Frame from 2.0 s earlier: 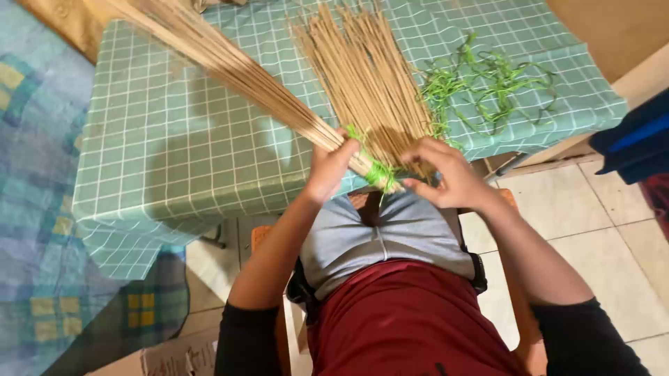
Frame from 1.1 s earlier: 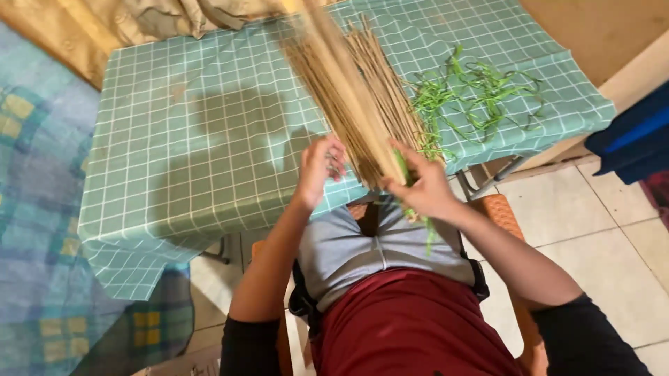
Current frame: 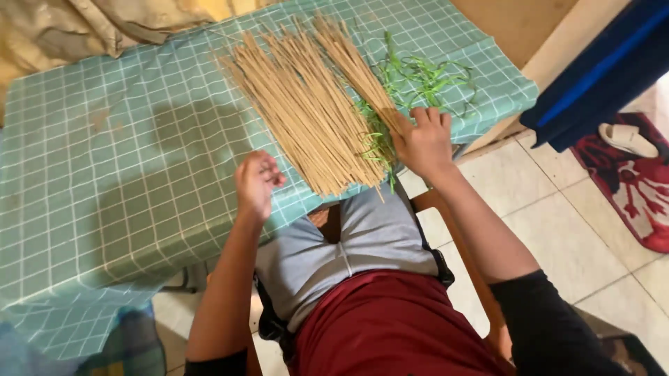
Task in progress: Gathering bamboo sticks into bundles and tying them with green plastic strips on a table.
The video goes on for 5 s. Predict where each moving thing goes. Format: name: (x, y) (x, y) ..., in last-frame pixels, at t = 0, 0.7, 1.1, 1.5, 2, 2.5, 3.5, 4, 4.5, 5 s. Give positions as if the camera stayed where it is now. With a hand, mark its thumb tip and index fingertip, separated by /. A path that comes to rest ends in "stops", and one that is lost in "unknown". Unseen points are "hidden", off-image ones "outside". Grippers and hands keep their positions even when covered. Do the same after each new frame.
small untied bunch of bamboo sticks: hidden hidden hidden hidden (304, 125) (292, 128) (266, 125) (271, 122) (268, 129) (266, 124)
loose green plastic strip: hidden hidden hidden hidden (335, 197) (322, 226) (344, 248) stops
left hand: (262, 153)/(272, 161) (273, 151)/(282, 160) (274, 151)/(283, 160) (269, 150)/(282, 160) (307, 157)/(316, 162) (299, 155)/(307, 158) (290, 154)/(298, 154) stops
right hand: (394, 131)/(396, 118) (356, 185)/(348, 164) (355, 178)/(347, 159) (362, 158)/(363, 158) (324, 213)/(327, 216) (340, 186)/(341, 179) (369, 156)/(363, 153) (372, 178)/(364, 167) (440, 92)/(447, 83) (417, 131)/(400, 108)

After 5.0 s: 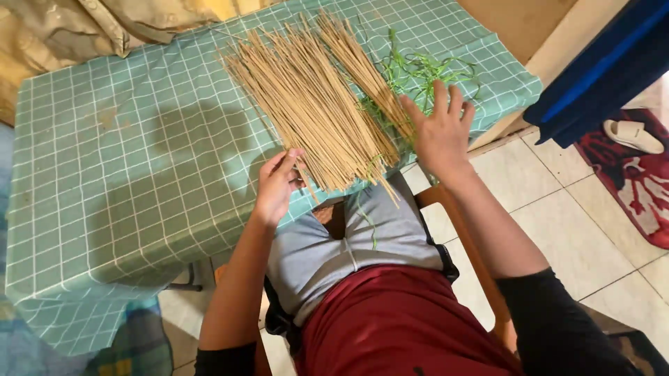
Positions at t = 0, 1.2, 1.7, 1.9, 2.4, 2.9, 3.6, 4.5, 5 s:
left hand: (293, 149)/(301, 152) (307, 151)/(310, 150) (292, 151)/(302, 149) (291, 152)/(301, 149) (300, 155)/(308, 147) (303, 157)/(309, 146) (275, 148)/(294, 142) (295, 149)/(305, 151) (295, 153)/(304, 148)
right hand: (421, 126)/(404, 104) (344, 189)/(343, 189) (347, 194)/(330, 176) (343, 184)/(338, 181) (350, 186)/(350, 187) (328, 212)/(331, 212) (341, 193)/(331, 184) (347, 185)/(346, 181) (337, 210)/(341, 211)

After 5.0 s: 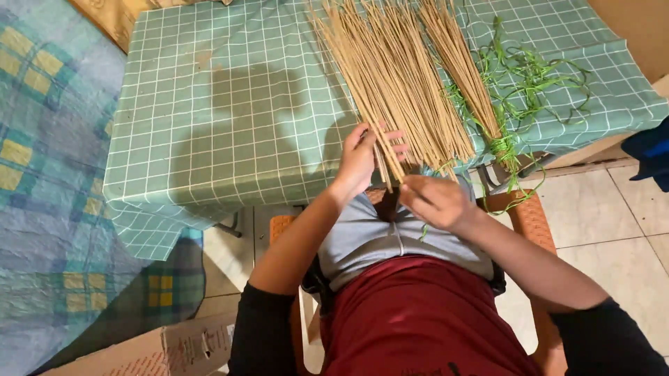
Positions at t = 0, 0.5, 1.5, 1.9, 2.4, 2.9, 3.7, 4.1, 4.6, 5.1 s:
small untied bunch of bamboo sticks: (358, 92) (376, 96) (363, 95) (356, 95) (358, 96) (361, 96) (346, 92) (340, 90) (356, 89) (379, 94)
left hand: (373, 126)/(381, 124) (375, 128)/(388, 126) (365, 126)/(378, 129) (362, 126)/(373, 129) (369, 128)/(378, 132) (370, 129)/(382, 130) (349, 114)/(358, 125) (347, 112)/(355, 123) (352, 112)/(369, 122) (378, 123)/(387, 136)
right hand: (402, 191)/(405, 193) (381, 201)/(382, 197) (416, 169)/(399, 152) (412, 170)/(409, 168) (404, 181)/(404, 179) (387, 197)/(388, 188) (373, 201)/(372, 200) (387, 190)/(382, 186) (421, 162)/(414, 156) (382, 199)/(379, 186)

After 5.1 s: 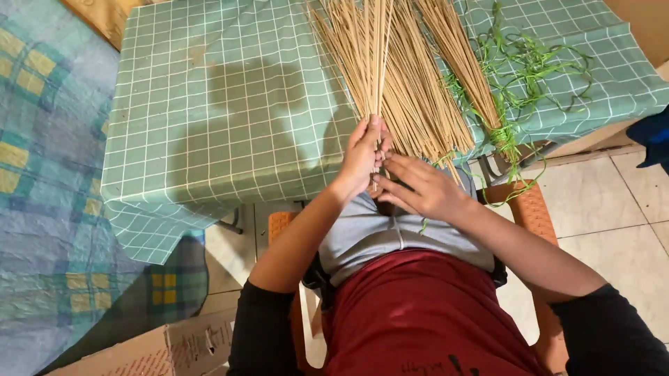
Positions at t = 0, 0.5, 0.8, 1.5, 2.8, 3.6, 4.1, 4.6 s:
small untied bunch of bamboo sticks: (375, 86) (356, 85) (363, 88) (351, 79) (344, 75) (345, 74) (352, 75) (361, 75)
left hand: (375, 115)/(385, 128) (347, 107)/(372, 125) (363, 116)/(381, 136) (351, 109)/(366, 129) (348, 112)/(364, 132) (348, 110)/(364, 131) (347, 111)/(370, 131) (366, 112)/(386, 127)
right hand: (380, 193)/(377, 180) (382, 195)/(373, 181) (386, 189)/(391, 184) (439, 159)/(455, 142) (449, 163)/(450, 159) (441, 161)/(445, 165) (448, 145)/(455, 162) (431, 162)/(442, 174)

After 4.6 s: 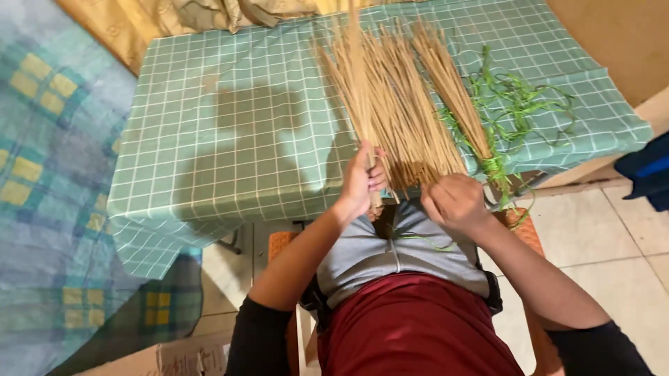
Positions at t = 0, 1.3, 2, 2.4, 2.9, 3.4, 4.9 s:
small untied bunch of bamboo sticks: (362, 107) (371, 114) (374, 117) (363, 117) (359, 115) (354, 115) (347, 108)
left hand: (365, 140)/(384, 154) (371, 141)/(389, 162) (368, 148)/(384, 176) (363, 145)/(378, 171) (354, 142)/(372, 164) (347, 136)/(370, 159) (344, 134)/(359, 154)
right hand: (426, 189)/(436, 200) (385, 225)/(393, 227) (384, 217)/(401, 210) (389, 218)/(407, 213) (419, 188)/(416, 177) (418, 181)/(413, 179) (414, 173)/(419, 176)

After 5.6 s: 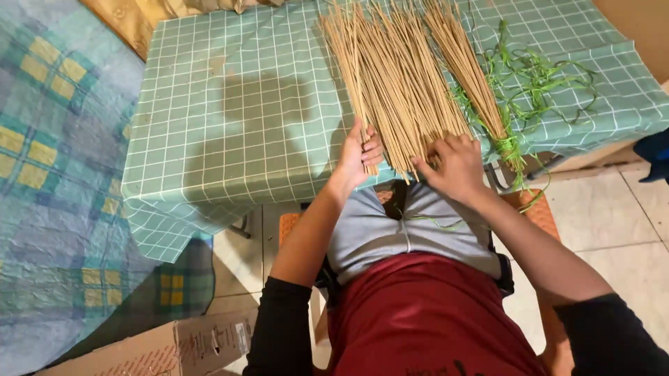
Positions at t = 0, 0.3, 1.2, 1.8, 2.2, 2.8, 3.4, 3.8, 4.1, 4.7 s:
left hand: (355, 116)/(370, 133) (340, 115)/(369, 128) (375, 118)/(380, 135) (347, 108)/(372, 128) (348, 112)/(369, 136) (349, 111)/(368, 137) (347, 111)/(369, 136) (356, 110)/(369, 136) (353, 110)/(371, 136) (361, 113)/(380, 133)
right hand: (413, 158)/(432, 155) (439, 146)/(444, 153) (382, 183)/(391, 183) (380, 188)/(387, 185) (381, 207)/(372, 198) (380, 207)/(372, 190) (412, 181)/(410, 178) (434, 153)/(452, 157) (447, 145)/(449, 149) (400, 164)/(393, 170)

